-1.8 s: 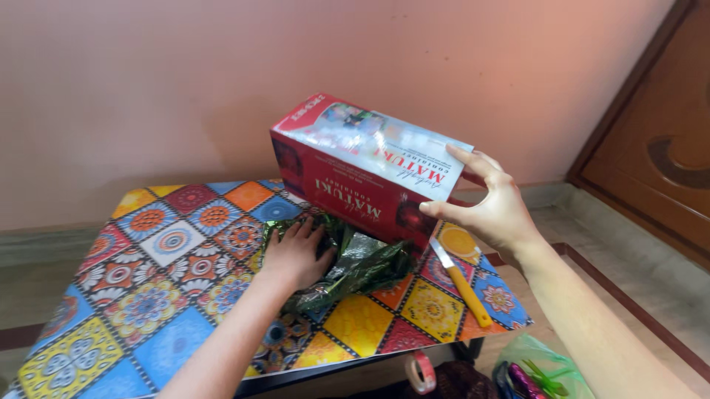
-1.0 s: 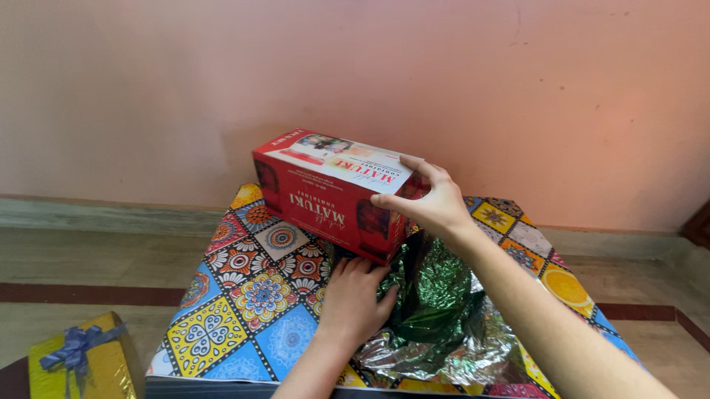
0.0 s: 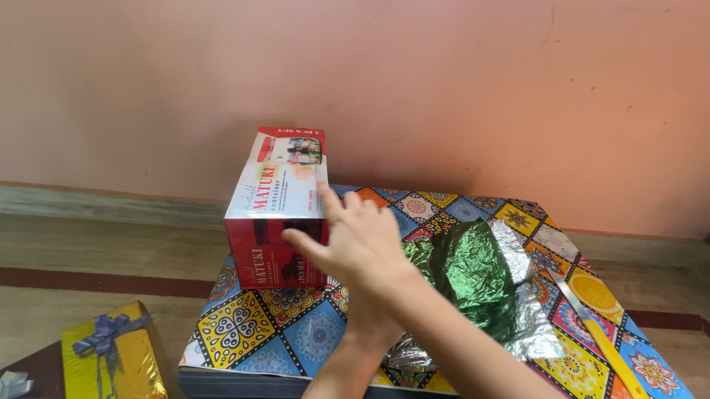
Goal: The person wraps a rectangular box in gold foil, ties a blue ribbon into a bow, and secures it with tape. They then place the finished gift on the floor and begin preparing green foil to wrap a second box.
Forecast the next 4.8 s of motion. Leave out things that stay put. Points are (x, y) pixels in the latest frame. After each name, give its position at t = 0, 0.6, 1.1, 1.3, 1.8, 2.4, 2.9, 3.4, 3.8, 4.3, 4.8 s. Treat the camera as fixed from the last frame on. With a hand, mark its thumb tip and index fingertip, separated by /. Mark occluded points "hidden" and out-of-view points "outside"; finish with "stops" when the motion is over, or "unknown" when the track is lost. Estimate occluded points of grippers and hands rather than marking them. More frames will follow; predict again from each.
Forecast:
green and silver foil sheet: (466, 290) (443, 286) (465, 306) (466, 294) (437, 274) (449, 275) (475, 276) (449, 258) (447, 227) (444, 227) (453, 227)
left hand: (414, 282)/(404, 278) (399, 277)/(373, 228) (395, 272)/(383, 258) (416, 292)/(409, 270) (340, 189)/(340, 188) (407, 236)/(415, 238) (402, 296)/(398, 289) (375, 148)/(386, 159) (375, 175)/(353, 122) (409, 198)/(408, 159) (424, 225)/(434, 191)
right hand: (291, 238)/(329, 181) (454, 286)/(450, 267) (495, 221)/(485, 214) (511, 203)/(499, 200) (519, 203)/(517, 204) (489, 282)/(468, 245) (478, 274)/(476, 245) (451, 300)/(451, 270) (468, 294)/(462, 266) (485, 265)/(472, 252) (502, 209)/(518, 189)

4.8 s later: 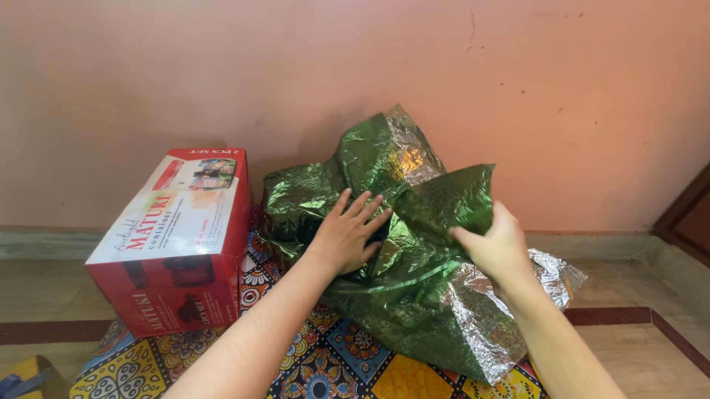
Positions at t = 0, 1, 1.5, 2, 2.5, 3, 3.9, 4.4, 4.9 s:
green and silver foil sheet: (405, 249) (419, 269) (404, 273) (413, 301) (372, 303) (312, 312) (329, 296) (336, 278) (330, 282)
left hand: (376, 246)/(386, 209) (358, 188)/(355, 189) (443, 239)/(414, 230) (418, 224)/(373, 139) (270, 184)/(272, 146) (187, 197)/(199, 162) (346, 243)/(336, 218) (332, 247)/(331, 233) (322, 196)/(284, 130)
right hand: (452, 230)/(469, 205) (529, 304)/(521, 307) (477, 308)/(471, 280) (389, 335)/(386, 332) (445, 285)/(442, 274) (392, 307)/(405, 274) (473, 318)/(489, 298) (489, 294)/(510, 268) (445, 227)/(477, 196)

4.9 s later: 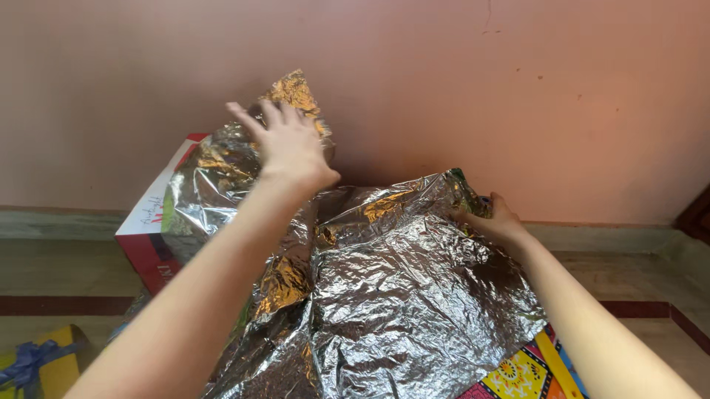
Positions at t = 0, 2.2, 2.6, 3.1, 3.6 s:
green and silver foil sheet: (338, 266) (399, 116) (375, 205) (401, 206) (384, 226)
left hand: (333, 182)/(298, 117) outside (378, 86)/(415, 87) (350, 96)/(329, 50) (270, 252)/(133, 208)
right hand: (455, 218)/(489, 189) (406, 286)/(397, 234) (433, 320)/(444, 313) (334, 252)/(343, 199) (310, 269)/(329, 223)

